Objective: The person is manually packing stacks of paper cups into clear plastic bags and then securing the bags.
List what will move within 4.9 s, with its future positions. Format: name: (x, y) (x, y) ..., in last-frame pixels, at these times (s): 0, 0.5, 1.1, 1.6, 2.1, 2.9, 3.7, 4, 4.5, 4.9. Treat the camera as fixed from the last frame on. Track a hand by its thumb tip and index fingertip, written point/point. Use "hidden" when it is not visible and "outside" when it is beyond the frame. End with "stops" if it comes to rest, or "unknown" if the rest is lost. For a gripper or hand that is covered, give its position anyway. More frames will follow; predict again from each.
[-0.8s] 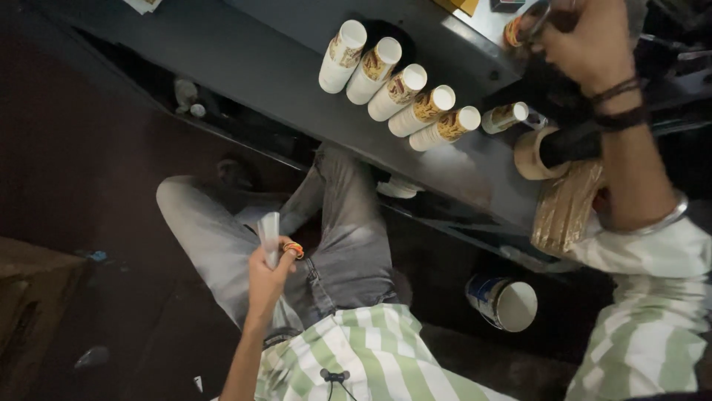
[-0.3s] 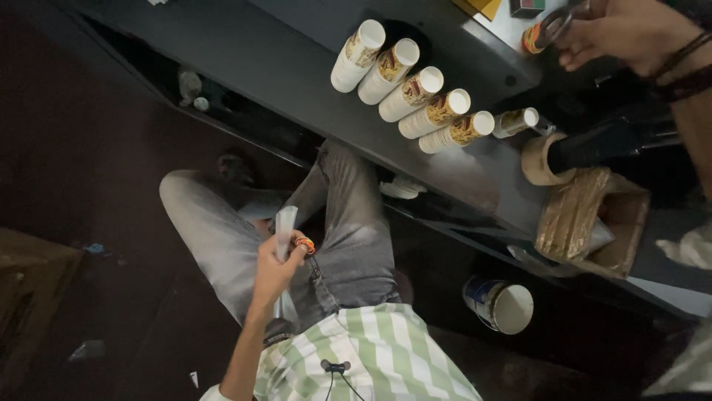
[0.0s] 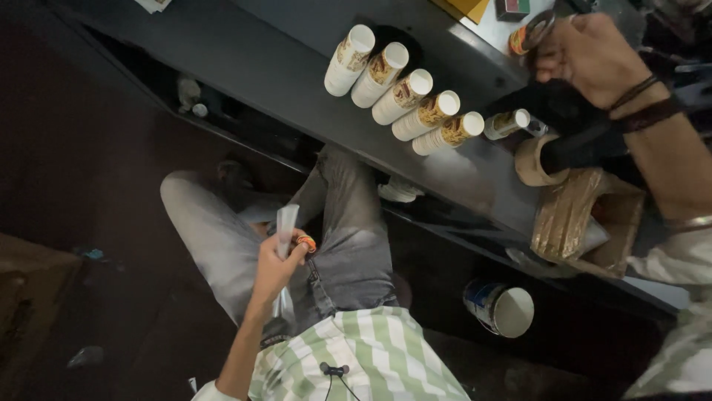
clear plastic bag: (284, 250) (303, 250) (297, 254) (299, 247) (298, 248) (297, 247) (289, 248) (287, 246) (299, 244) (294, 242)
bunch of orange rubber bands: (306, 243) (324, 244) (317, 246) (319, 238) (320, 239) (318, 241) (310, 240) (308, 235) (322, 236) (317, 234)
left hand: (306, 243)/(306, 238) (325, 244)/(325, 240) (318, 247)/(318, 242) (319, 240)/(320, 236) (322, 240)/(324, 236) (320, 242)/(320, 236) (311, 240)/(312, 235) (308, 237)/(308, 233) (321, 237)/(322, 233) (318, 236)/(319, 234)
right hand: (550, 31)/(537, 53) (543, 16)/(539, 24) (546, 30)/(538, 52) (543, 31)/(544, 41) (535, 17)/(532, 19) (546, 21)/(562, 33) (569, 12)/(572, 32) outside/(582, 10) outside/(559, 15) (579, 25)/(575, 28)

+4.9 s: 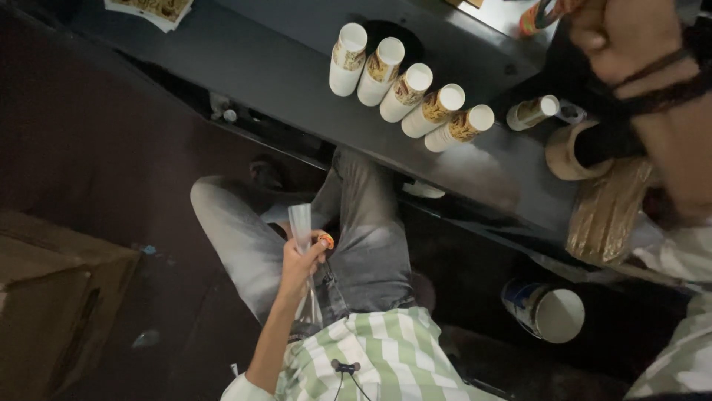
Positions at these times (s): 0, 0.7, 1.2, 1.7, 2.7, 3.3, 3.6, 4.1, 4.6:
clear plastic bag: (303, 247) (308, 245) (325, 221) (317, 230) (331, 229) (507, 201) (451, 200) (426, 233) (361, 224)
bunch of orange rubber bands: (325, 239) (331, 239) (351, 210) (342, 220) (342, 229) (542, 206) (530, 192) stops
left hand: (326, 241)/(327, 239) (331, 240)/(333, 236) (349, 213)/(352, 202) (330, 224)/(344, 210) (333, 215)/(350, 209) (512, 205)/(519, 175) (465, 211)/(466, 197) (409, 242)/(423, 203) (375, 234)/(367, 225)
right hand: (594, 16)/(589, 19) (614, 37)/(611, 43) (356, 218)/(356, 222) (345, 226)/(346, 220) (342, 231)/(340, 213) (534, 198)/(539, 193) (530, 199)/(549, 186) (426, 229)/(427, 221) (384, 220)/(386, 225)

